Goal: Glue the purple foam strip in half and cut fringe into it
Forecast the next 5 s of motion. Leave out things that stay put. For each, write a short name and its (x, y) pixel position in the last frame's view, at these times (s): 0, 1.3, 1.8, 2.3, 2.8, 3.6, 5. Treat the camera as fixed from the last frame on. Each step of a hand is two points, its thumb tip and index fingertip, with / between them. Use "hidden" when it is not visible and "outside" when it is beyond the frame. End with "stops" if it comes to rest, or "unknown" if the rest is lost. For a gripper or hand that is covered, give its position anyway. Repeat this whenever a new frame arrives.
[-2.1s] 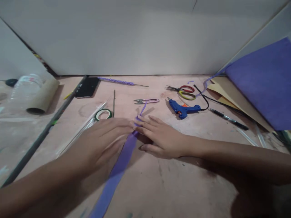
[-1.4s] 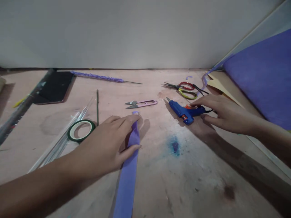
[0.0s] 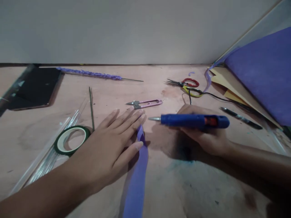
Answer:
purple foam strip: (138, 170) (145, 161) (142, 161) (142, 161) (143, 163) (141, 164) (141, 167)
blue hot glue gun: (191, 121) (179, 138) (189, 132) (190, 125) (179, 138) stops
green floral stem wire: (92, 109) (92, 109) (92, 109) (93, 107) (111, 102) (114, 102) (114, 102)
left hand: (139, 142)/(147, 118) (143, 149)/(149, 118) (137, 136)/(145, 119) (139, 140)/(138, 115) (135, 142)/(143, 116) (135, 137)/(144, 116) (135, 136)/(144, 115)
right hand: (178, 122)/(178, 123) (174, 141)/(174, 138) (179, 135)/(180, 136) (177, 130)/(178, 129) (172, 143)/(174, 140) (171, 144)/(172, 140) (170, 145)/(173, 140)

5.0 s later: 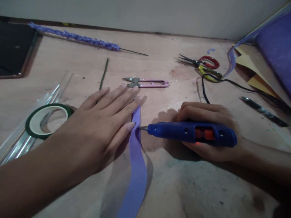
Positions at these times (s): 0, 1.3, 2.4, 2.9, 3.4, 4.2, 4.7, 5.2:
purple foam strip: (137, 160) (137, 163) (138, 164) (138, 164) (138, 165) (138, 166) (136, 168) (130, 185)
blue hot glue gun: (190, 133) (194, 137) (197, 145) (199, 148) (201, 151) (207, 160) (224, 209) (281, 92)
right hand: (176, 137)/(180, 132) (177, 142)/(184, 134) (181, 153)/(183, 138) unknown

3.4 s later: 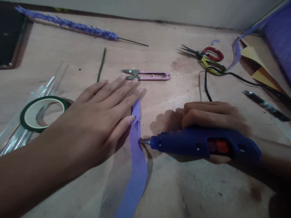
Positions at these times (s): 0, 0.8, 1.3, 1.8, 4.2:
purple foam strip: (138, 159) (138, 160) (136, 161) (130, 177) (135, 177)
blue hot glue gun: (203, 144) (208, 153) (224, 200) outside (228, 84)
left hand: (131, 116)/(147, 91) (132, 116)/(144, 91) (131, 117)/(144, 91) (133, 113)/(142, 88) (133, 110)/(137, 86)
right hand: (192, 156)/(187, 136) (185, 142)/(191, 141) (190, 156)/(195, 163) (264, 101)/(265, 80) (206, 152)/(194, 149)

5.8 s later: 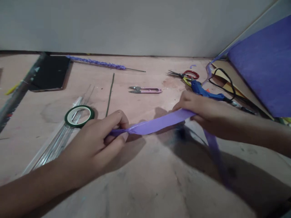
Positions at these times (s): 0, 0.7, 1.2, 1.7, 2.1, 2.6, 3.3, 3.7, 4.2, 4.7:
purple foam strip: (175, 117) (153, 127) (155, 126) (151, 128) (151, 129) (149, 130) (144, 133) (147, 131) (139, 138) (142, 137)
left hand: (124, 131)/(124, 138) (132, 136)/(130, 144) (135, 139)/(133, 138) (132, 139)/(137, 138) (134, 139)/(141, 138) (136, 134)/(138, 140) (133, 135)/(138, 141) (136, 132)/(137, 138) (140, 139)/(136, 143) (138, 138)/(134, 143)
right hand: (188, 110)/(175, 114) (138, 145)/(138, 125) (145, 139)/(148, 127) (146, 137)/(150, 130) (147, 139)/(149, 133) (146, 137)/(147, 134) (147, 136)/(148, 136) (142, 138)/(144, 131) (144, 138)/(146, 139) (142, 139)/(145, 138)

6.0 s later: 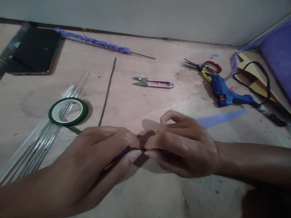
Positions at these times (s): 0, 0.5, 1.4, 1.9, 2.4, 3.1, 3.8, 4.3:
purple foam strip: (143, 150) (142, 150) (146, 143) (145, 140) (141, 154) (138, 167) (137, 166) (135, 170)
left hand: (134, 154)/(129, 169) (137, 150)/(134, 162) (119, 140)/(123, 143) (123, 137)/(131, 137) (140, 139)/(121, 178) (114, 102)/(101, 130) (119, 102)/(109, 131) (109, 93)/(102, 123)
right hand: (145, 154)/(147, 151) (146, 151)/(147, 151) (147, 149)/(153, 144) (153, 144)/(158, 147) (132, 173)/(154, 175) unknown

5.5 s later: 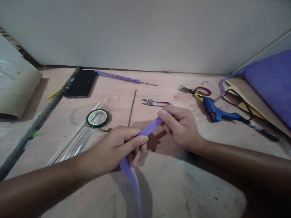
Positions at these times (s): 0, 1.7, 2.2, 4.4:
purple foam strip: (130, 154) (170, 161) (190, 163) (161, 151)
blue hot glue gun: (216, 111) (216, 111) (216, 111) (216, 119)
left hand: (153, 140)/(142, 154) (158, 175)/(155, 187) (165, 135)/(164, 135) (159, 138)/(158, 113)
right hand: (155, 109)/(166, 129) (157, 107)/(158, 107) (177, 136)/(178, 139) (195, 121)/(197, 122)

